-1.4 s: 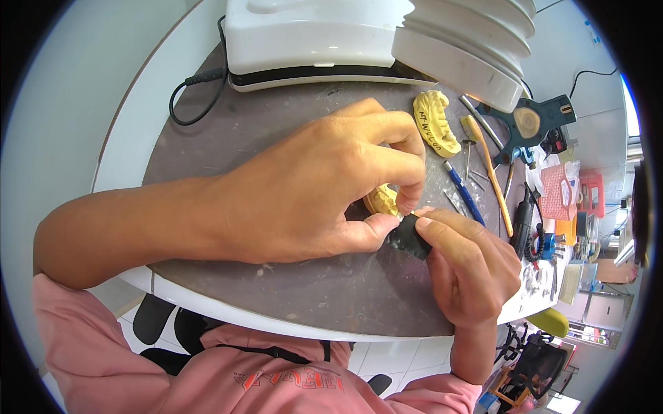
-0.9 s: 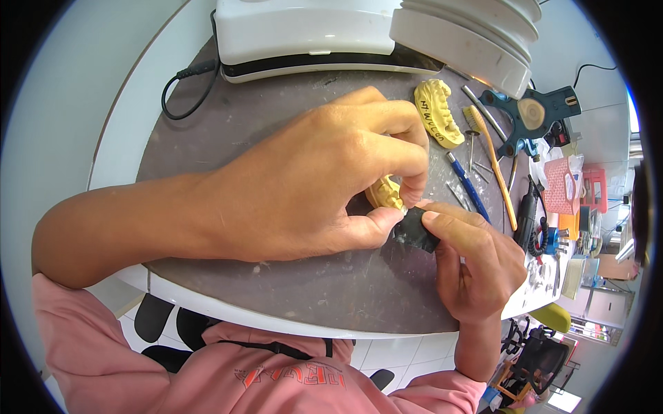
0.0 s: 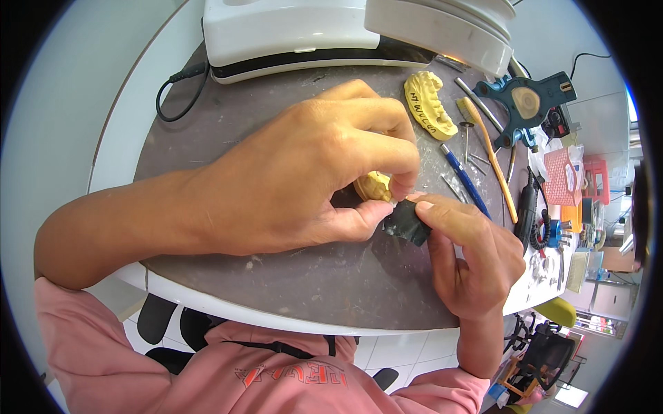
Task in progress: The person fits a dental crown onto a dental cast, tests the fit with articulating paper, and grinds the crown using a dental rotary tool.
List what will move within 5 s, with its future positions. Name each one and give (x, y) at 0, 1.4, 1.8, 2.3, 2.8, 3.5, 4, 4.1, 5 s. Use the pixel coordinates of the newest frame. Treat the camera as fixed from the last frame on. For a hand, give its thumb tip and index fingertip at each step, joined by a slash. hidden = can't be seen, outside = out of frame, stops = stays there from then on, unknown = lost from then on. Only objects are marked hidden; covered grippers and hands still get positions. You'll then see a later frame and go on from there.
yellow horseshoe dental cast: (374, 187) (379, 191) (392, 230) (381, 237) stops
dark articulating paper: (406, 223) (446, 190) (458, 218) (415, 220) (402, 218) (390, 214) (391, 209) (395, 207) (399, 209)
left hand: (367, 205)/(384, 190) (368, 242)/(400, 130) (371, 226)/(407, 168) (366, 212)/(369, 189) (367, 208)/(368, 190) (363, 205)/(368, 186) (368, 203)/(373, 183) (368, 199)/(369, 180) (371, 204)/(366, 185)
right hand: (424, 226)/(423, 204) (444, 185)/(447, 180) (477, 217)/(480, 199) (445, 238)/(442, 209) (430, 236)/(431, 209) (419, 232)/(417, 206) (418, 210)/(423, 172) (420, 209)/(415, 176) (426, 205)/(416, 190)

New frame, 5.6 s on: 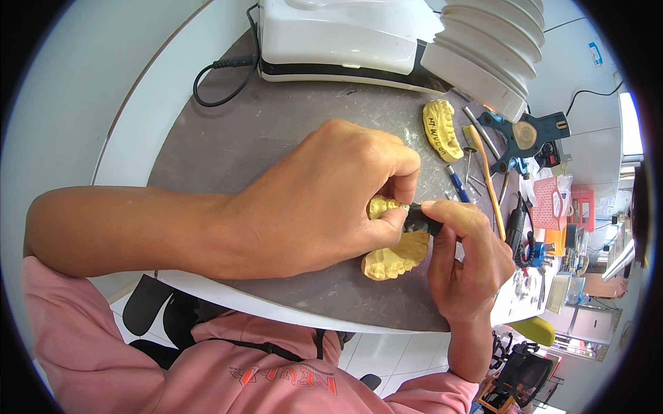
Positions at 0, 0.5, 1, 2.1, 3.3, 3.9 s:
dark articulating paper: (421, 219) (419, 226) (472, 211) (460, 221) hidden hidden
small white dental crown: (404, 207) (402, 210) (401, 211) (427, 176) hidden hidden
black dental rotary tool: (515, 224) (515, 224) hidden (513, 235) (506, 217) (502, 207)
left hand: (390, 214)/(383, 199) (382, 215)/(385, 199) (387, 213)/(393, 196) (426, 183)/(424, 179) (440, 140)/(436, 156) (428, 163)/(431, 140)
right hand: (434, 218)/(431, 203) (433, 222)/(435, 206) (469, 220)/(474, 199) (497, 260)/(511, 284) (446, 191)/(452, 173) (446, 191)/(453, 161)

